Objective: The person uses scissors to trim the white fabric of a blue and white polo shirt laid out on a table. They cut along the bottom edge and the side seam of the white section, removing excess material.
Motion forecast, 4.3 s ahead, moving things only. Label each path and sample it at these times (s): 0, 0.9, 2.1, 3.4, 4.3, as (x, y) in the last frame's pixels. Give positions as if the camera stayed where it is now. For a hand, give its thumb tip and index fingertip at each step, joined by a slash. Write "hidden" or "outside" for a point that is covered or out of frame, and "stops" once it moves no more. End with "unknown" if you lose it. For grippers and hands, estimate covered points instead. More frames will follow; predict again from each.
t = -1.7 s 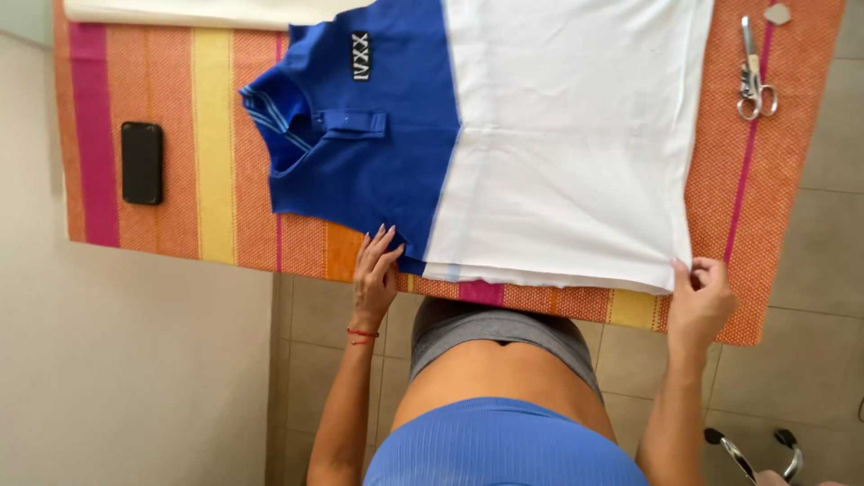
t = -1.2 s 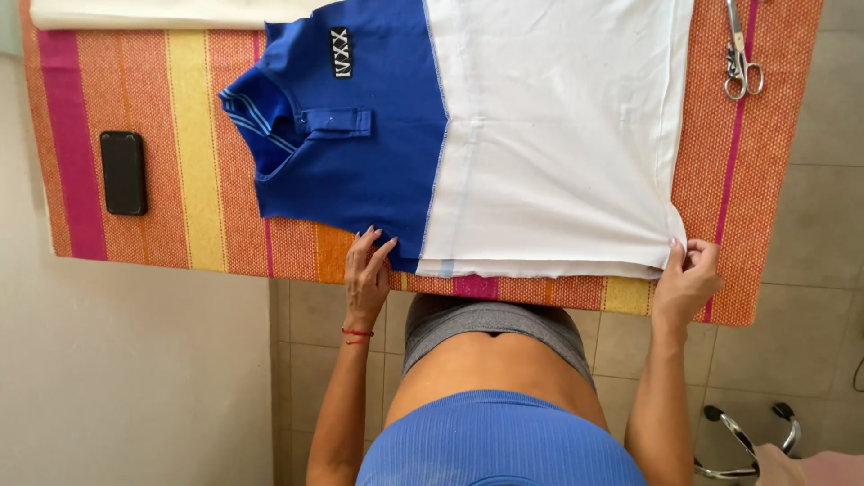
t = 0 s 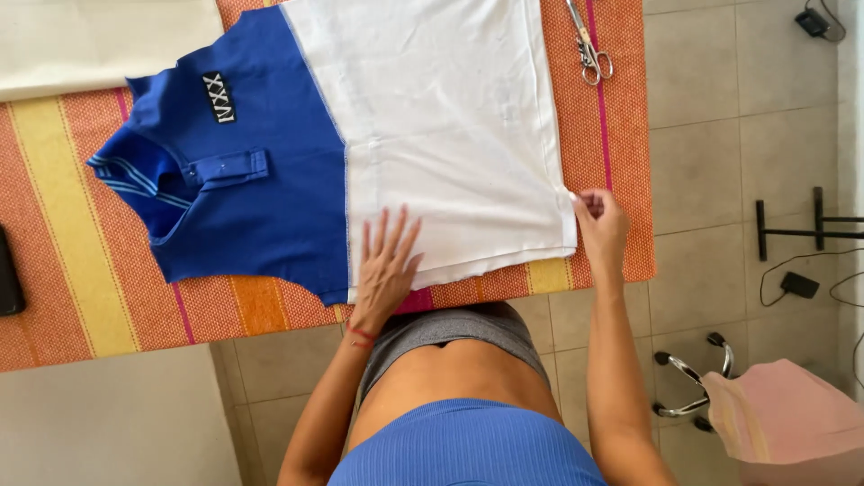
left hand: (422, 252)/(421, 218) (552, 227)/(561, 191) (332, 292)/(300, 291) (600, 229)/(567, 200) (546, 62)/(523, 37)
right hand: (571, 197)/(580, 197) (583, 217)/(594, 204) (572, 247)/(578, 243) (539, 108)/(553, 66) (559, 42)/outside

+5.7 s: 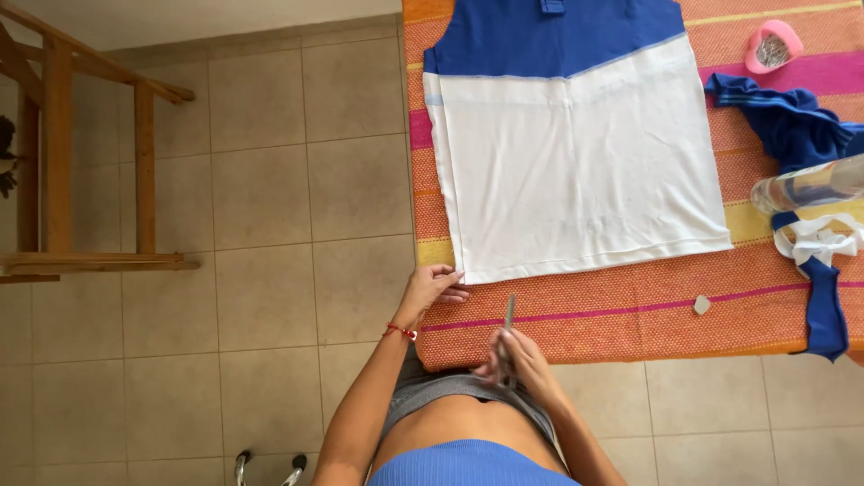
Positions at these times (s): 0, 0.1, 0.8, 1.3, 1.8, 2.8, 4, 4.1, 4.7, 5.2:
metal scissors: (505, 344) (483, 343) (475, 321) (474, 312) (474, 308) (471, 298) (468, 276) (467, 272) (468, 259) (467, 250)
right hand: (506, 332)/(489, 344) (489, 336)/(469, 334) (456, 333)/(465, 333) (447, 314)/(467, 326) (444, 300)/(464, 312) (442, 297)/(462, 310) (442, 279)/(457, 291) (444, 275)/(458, 288) (445, 261)/(461, 276) (442, 249)/(458, 266)

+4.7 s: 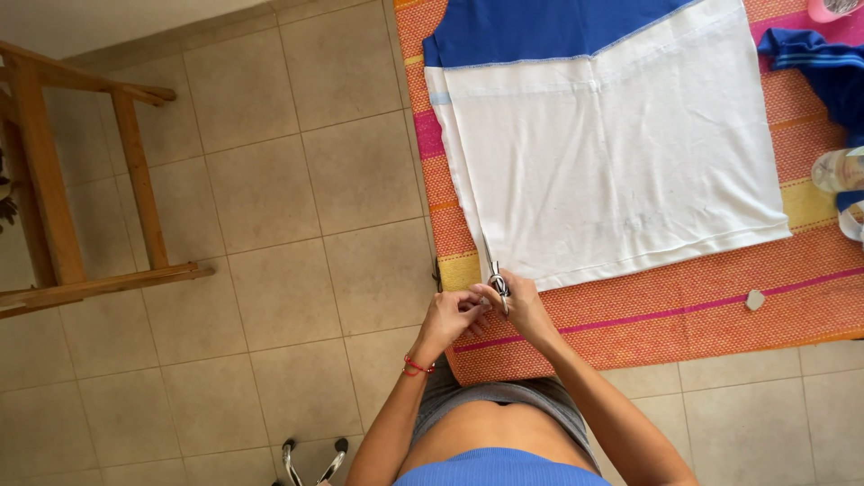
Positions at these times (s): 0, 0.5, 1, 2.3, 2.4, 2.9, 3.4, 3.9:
metal scissors: (497, 279) (495, 269) (492, 257) (486, 226) (485, 225) (482, 214) (477, 204) (474, 193)
right hand: (473, 288)/(492, 301) (469, 275)/(488, 290) (469, 264)/(488, 278) (458, 228)/(479, 245) (459, 229)/(479, 244) (460, 220)/(472, 233) (454, 210)/(471, 223) (452, 198)/(463, 209)

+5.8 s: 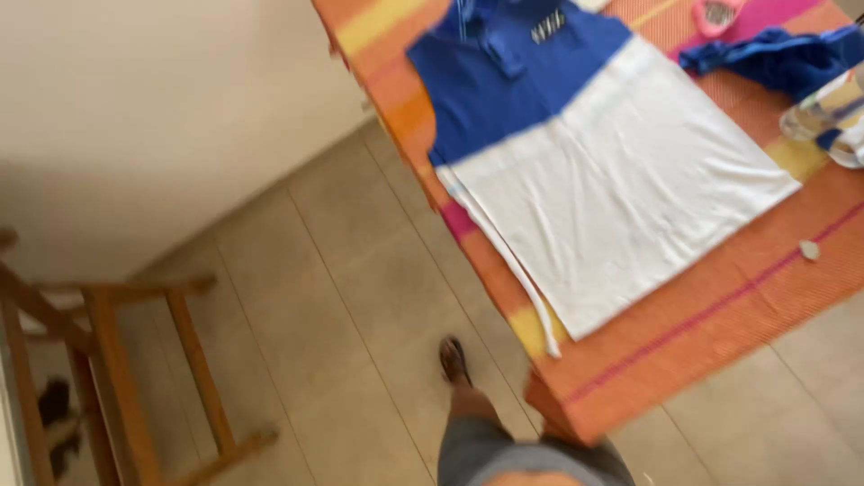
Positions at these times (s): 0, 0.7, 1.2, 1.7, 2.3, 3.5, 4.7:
metal scissors: hidden (564, 365) (535, 234) (522, 237) (521, 250) (511, 245) (499, 224)
blue and white polo shirt: (574, 142) (574, 142) (576, 127) (568, 112) (575, 132) stops

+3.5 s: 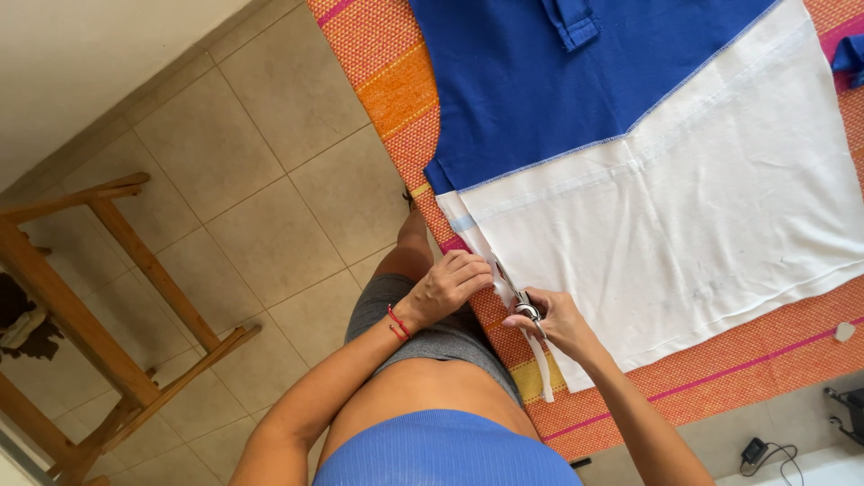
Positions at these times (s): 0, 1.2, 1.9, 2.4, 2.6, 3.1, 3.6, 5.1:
metal scissors: (521, 304) (512, 289) (504, 273) (500, 266) (500, 268) (498, 265) (497, 260) (483, 233)
right hand: (505, 320)/(513, 312) (488, 303)/(504, 302) (482, 289)/(497, 287) (476, 284)/(499, 281) (478, 284)/(497, 285) (474, 280)/(492, 282) (476, 277)/(491, 275) (458, 249)/(477, 249)

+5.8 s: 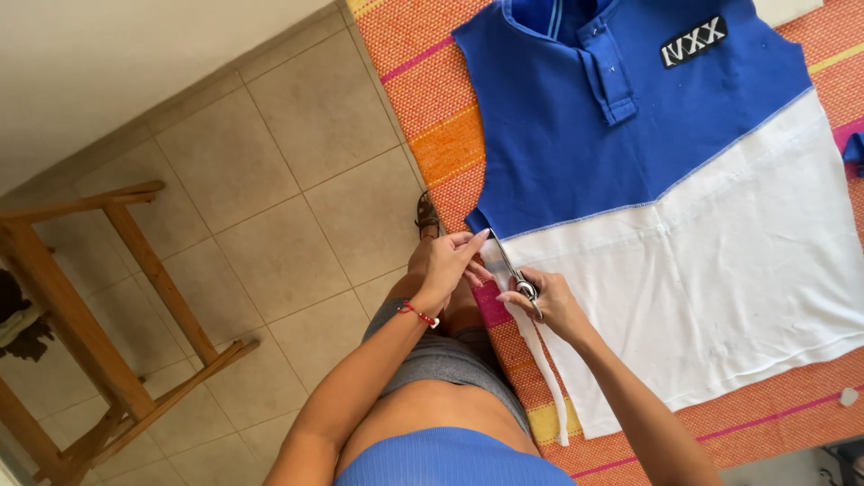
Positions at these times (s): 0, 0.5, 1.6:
metal scissors: (521, 282) (516, 278) (506, 261)
right hand: (497, 296)/(513, 296) (493, 288)/(509, 290) (486, 278)/(507, 283)

